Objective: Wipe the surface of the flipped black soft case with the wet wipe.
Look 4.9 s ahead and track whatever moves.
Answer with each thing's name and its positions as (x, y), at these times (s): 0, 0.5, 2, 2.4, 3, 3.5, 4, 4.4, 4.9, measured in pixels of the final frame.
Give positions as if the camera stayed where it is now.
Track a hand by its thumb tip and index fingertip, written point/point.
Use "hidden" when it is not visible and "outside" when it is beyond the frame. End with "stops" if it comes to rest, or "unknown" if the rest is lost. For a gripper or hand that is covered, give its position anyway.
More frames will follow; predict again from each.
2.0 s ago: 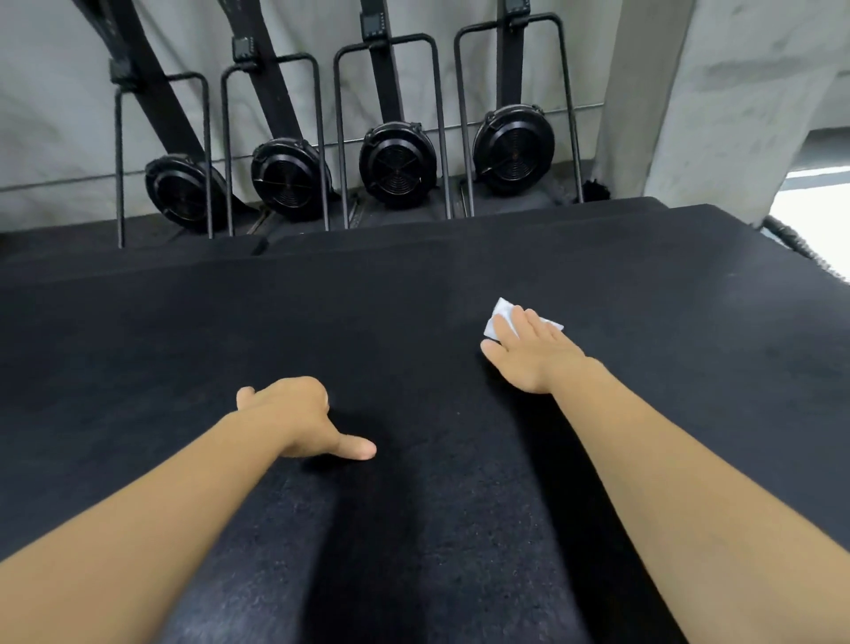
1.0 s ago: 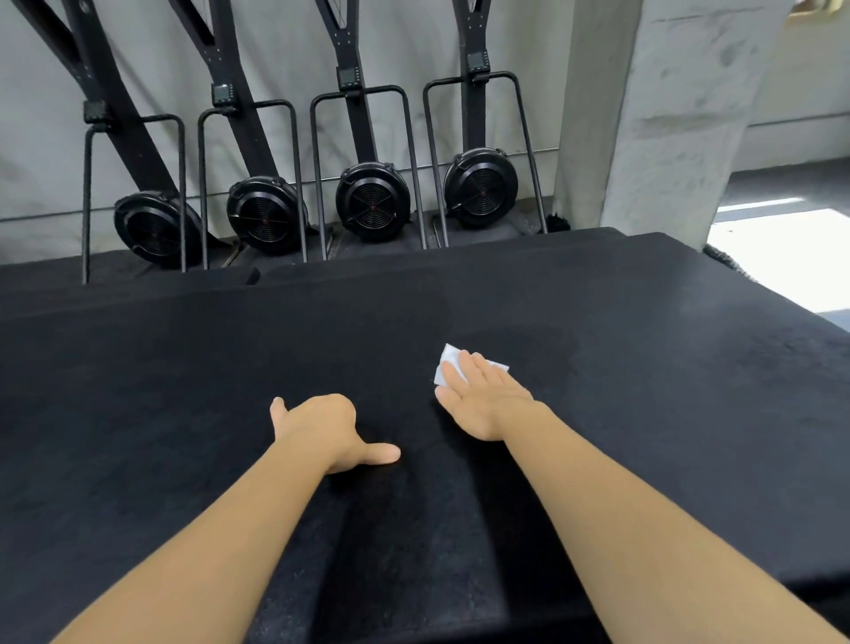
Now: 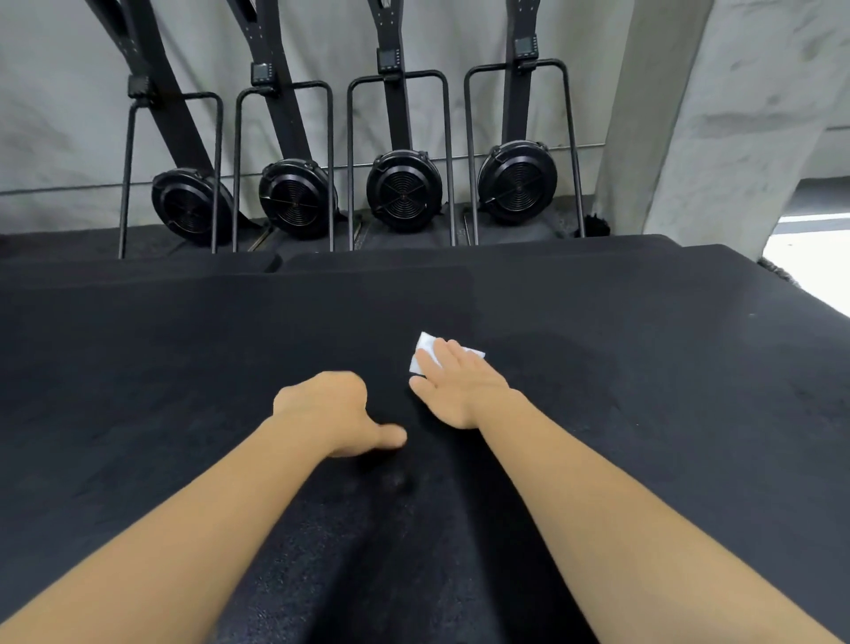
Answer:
white wet wipe: (437, 353) (543, 324) (443, 317) (550, 295) (462, 306) (527, 290) (519, 292) (454, 295) (554, 278)
left hand: (405, 425)/(353, 423) (410, 334)/(395, 313) (407, 342)/(410, 331) (408, 344)/(403, 326) stops
right hand: (417, 374)/(424, 354) (512, 337)/(529, 324) (419, 329)/(427, 316) (535, 307)/(538, 303) (426, 317)/(449, 307) (509, 300)/(515, 298) (475, 301)/(512, 288) (435, 307)/(443, 302) (525, 286)/(542, 279)

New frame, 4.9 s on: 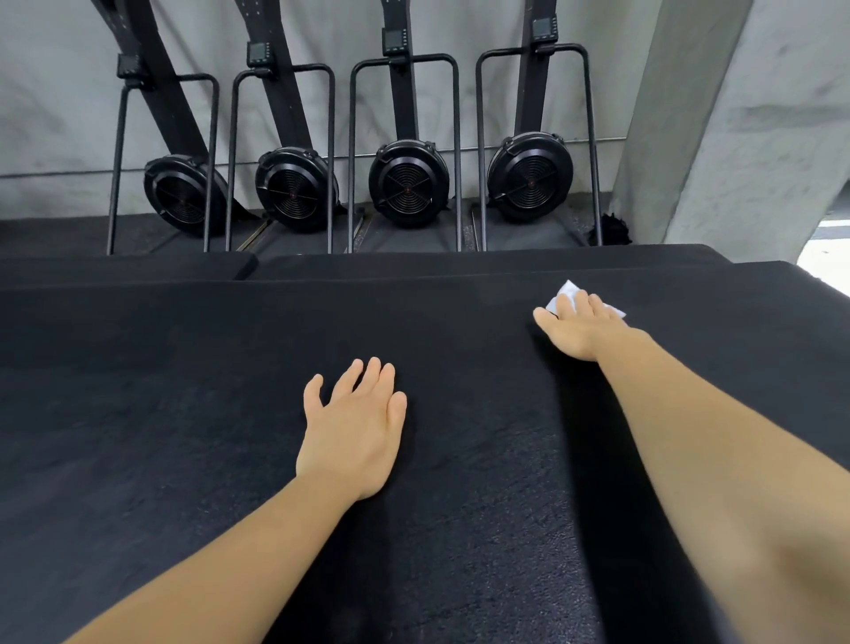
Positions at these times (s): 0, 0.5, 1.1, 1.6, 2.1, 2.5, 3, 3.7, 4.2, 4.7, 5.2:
white wet wipe: (578, 301) (430, 324) (577, 292) (431, 295) (543, 273) (507, 277) (488, 284) (603, 282) (504, 307) (645, 287) (537, 331)
left hand: (392, 390)/(388, 357) (392, 388)/(386, 355) (397, 390)/(387, 356) (415, 341)/(410, 363) (439, 340)/(430, 317) stops
right hand: (541, 311)/(562, 300) (387, 341)/(414, 319) (548, 301)/(561, 295) (398, 300)/(414, 294) (524, 278)/(528, 288) (470, 281)/(498, 274) (469, 295)/(474, 302) (566, 285)/(591, 278) (474, 325)/(485, 299) (624, 294)/(632, 305) (488, 344)/(516, 329)

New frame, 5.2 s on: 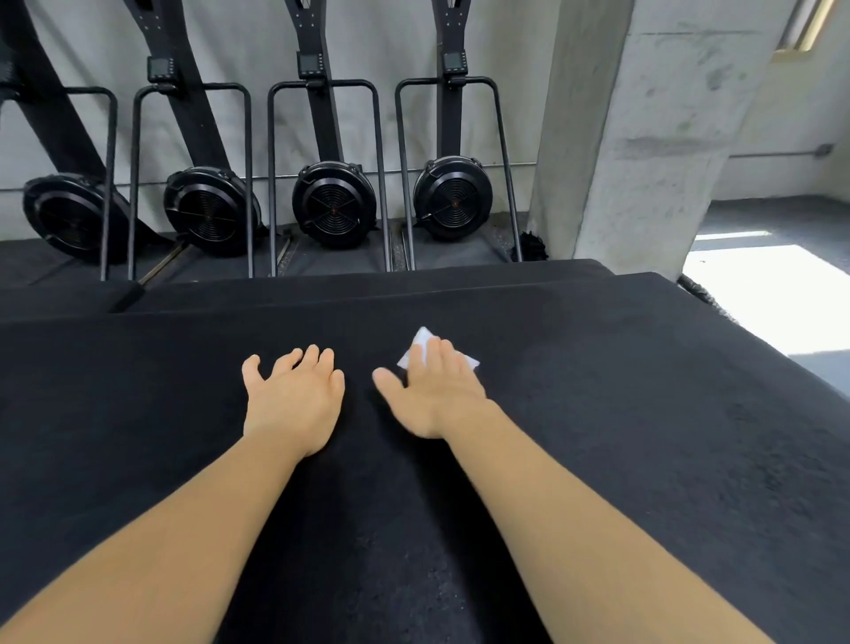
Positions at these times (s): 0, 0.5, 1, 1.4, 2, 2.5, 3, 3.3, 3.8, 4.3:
white wet wipe: (432, 352) (536, 333) (503, 361) (458, 374) (550, 372) (498, 399) (610, 392) (512, 448) (552, 445) (592, 467)
left hand: (331, 369)/(327, 347) (330, 370)/(325, 346) (330, 369)/(326, 352) (327, 369)/(325, 361) (340, 367)/(320, 369) (352, 420)/(342, 408) (372, 464)/(350, 486) (338, 512)/(317, 534) (349, 546)/(315, 520) (352, 550)/(317, 508)
right hand: (379, 369)/(415, 351) (510, 342)/(520, 342) (442, 369)/(486, 358) (423, 393)/(441, 361) (491, 381)/(534, 363) (468, 421)/(478, 409) (558, 400)/(591, 378) (437, 474)/(488, 433) (517, 473)/(526, 450) (525, 491)/(563, 438)

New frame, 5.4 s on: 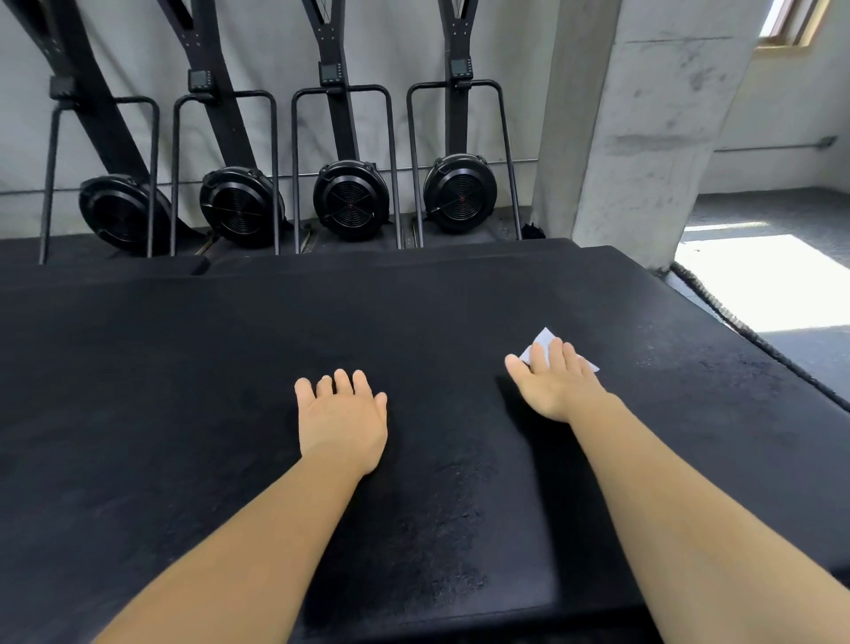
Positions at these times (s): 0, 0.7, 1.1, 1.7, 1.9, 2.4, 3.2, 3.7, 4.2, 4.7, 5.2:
white wet wipe: (552, 355) (461, 398) (577, 367) (433, 443) (465, 436) (585, 415) (540, 450) (549, 475) (462, 509) (620, 480) (413, 551)
left hand: (375, 391)/(356, 381) (366, 396)/(355, 391) (373, 390)/(354, 381) (335, 415)/(330, 400) (351, 431)/(338, 436) (375, 445)/(349, 418) (366, 452)/(356, 425) (368, 448)/(349, 435) (364, 449)/(345, 450) (368, 447)/(347, 450) (361, 470)/(354, 478)
right hand: (515, 364)/(534, 351) (430, 421)/(441, 387) (545, 377)/(561, 360) (374, 481)/(417, 426) (424, 462)/(446, 414) (524, 426)/(567, 396) (494, 473)/(513, 439) (483, 500)/(528, 449) (412, 550)/(439, 506) (555, 494)/(594, 454) (349, 616)/(394, 520)

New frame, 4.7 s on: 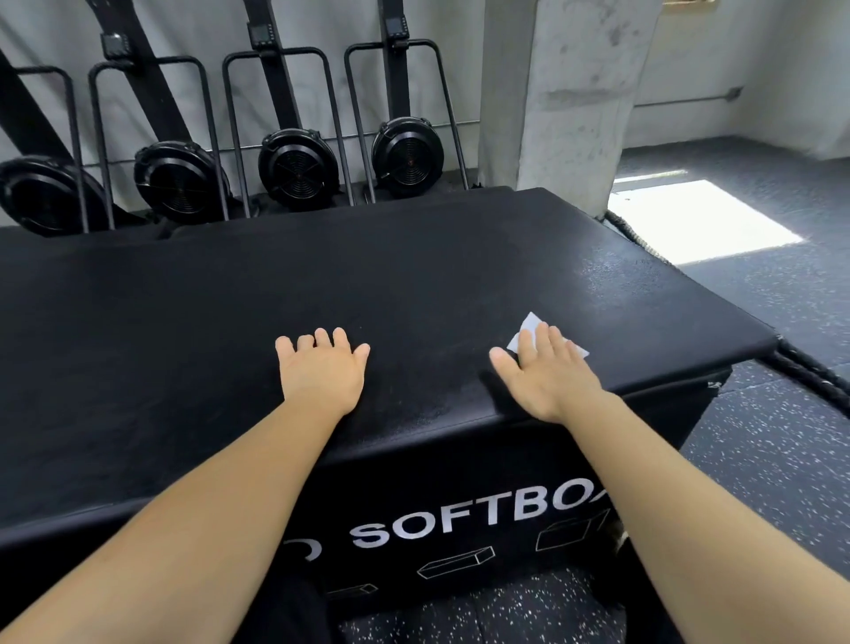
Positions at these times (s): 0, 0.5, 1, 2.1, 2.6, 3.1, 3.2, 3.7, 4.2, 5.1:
white wet wipe: (541, 340) (396, 397) (559, 365) (614, 340) (540, 352) (624, 321) (632, 314) (521, 328) (596, 289) (534, 271)
left hand: (353, 343)/(335, 352) (349, 358)/(344, 367) (384, 358)/(361, 364) (431, 344)/(409, 359) (459, 334)/(436, 342) (462, 335)/(438, 339) (461, 336)/(439, 336) (463, 333)/(440, 339) (457, 298)/(436, 314) (460, 301)/(441, 292)
right hand: (495, 352)/(525, 330) (355, 436)/(379, 385) (533, 383)/(539, 359) (603, 354)/(593, 340) (492, 368)/(525, 335) (609, 336)/(601, 324) (615, 327)/(611, 315) (475, 342)/(502, 315) (579, 299)/(576, 293) (518, 281)/(515, 276)

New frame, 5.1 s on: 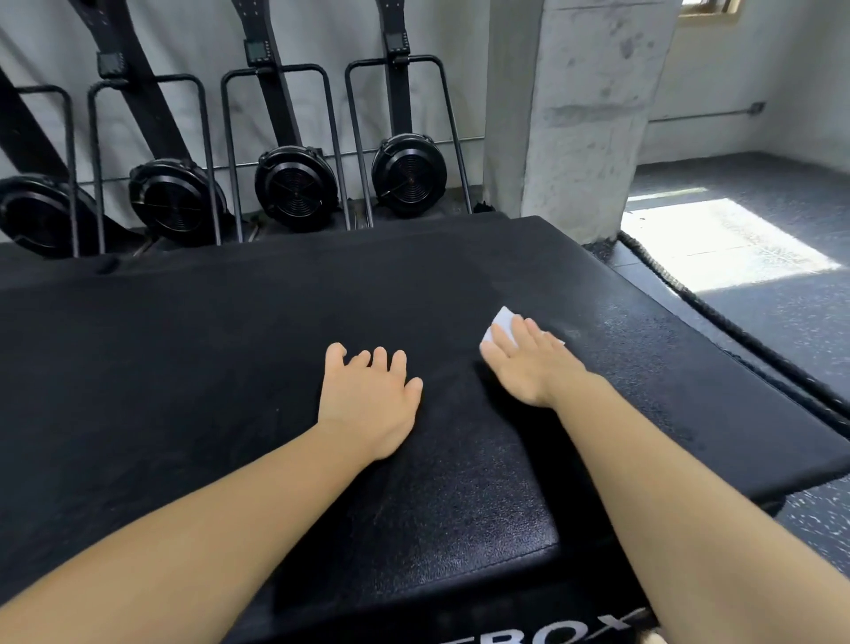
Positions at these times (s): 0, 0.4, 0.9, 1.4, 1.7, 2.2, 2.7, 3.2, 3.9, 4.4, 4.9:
white wet wipe: (513, 331) (540, 322) (472, 326) (554, 295) (461, 318) (521, 289) (464, 304) (487, 279) (454, 297) (468, 271) (495, 263)
left hand: (411, 373)/(395, 355) (412, 374)/(394, 356) (393, 334)/(381, 357) (412, 332)/(398, 324) (408, 343)/(400, 332) (405, 340)/(399, 318) (410, 338)/(401, 321) (414, 334)/(400, 313) (415, 336)/(401, 319) (415, 334)/(400, 312) (401, 291)/(385, 275)
right hand: (490, 345)/(491, 333) (492, 328)/(528, 311) (457, 340)/(457, 328) (517, 300)/(538, 291) (424, 330)/(436, 324) (502, 292)/(506, 291) (427, 315)/(445, 307) (468, 285)/(471, 292) (424, 309)/(436, 298) (469, 281)/(465, 284) (463, 269)/(483, 264)

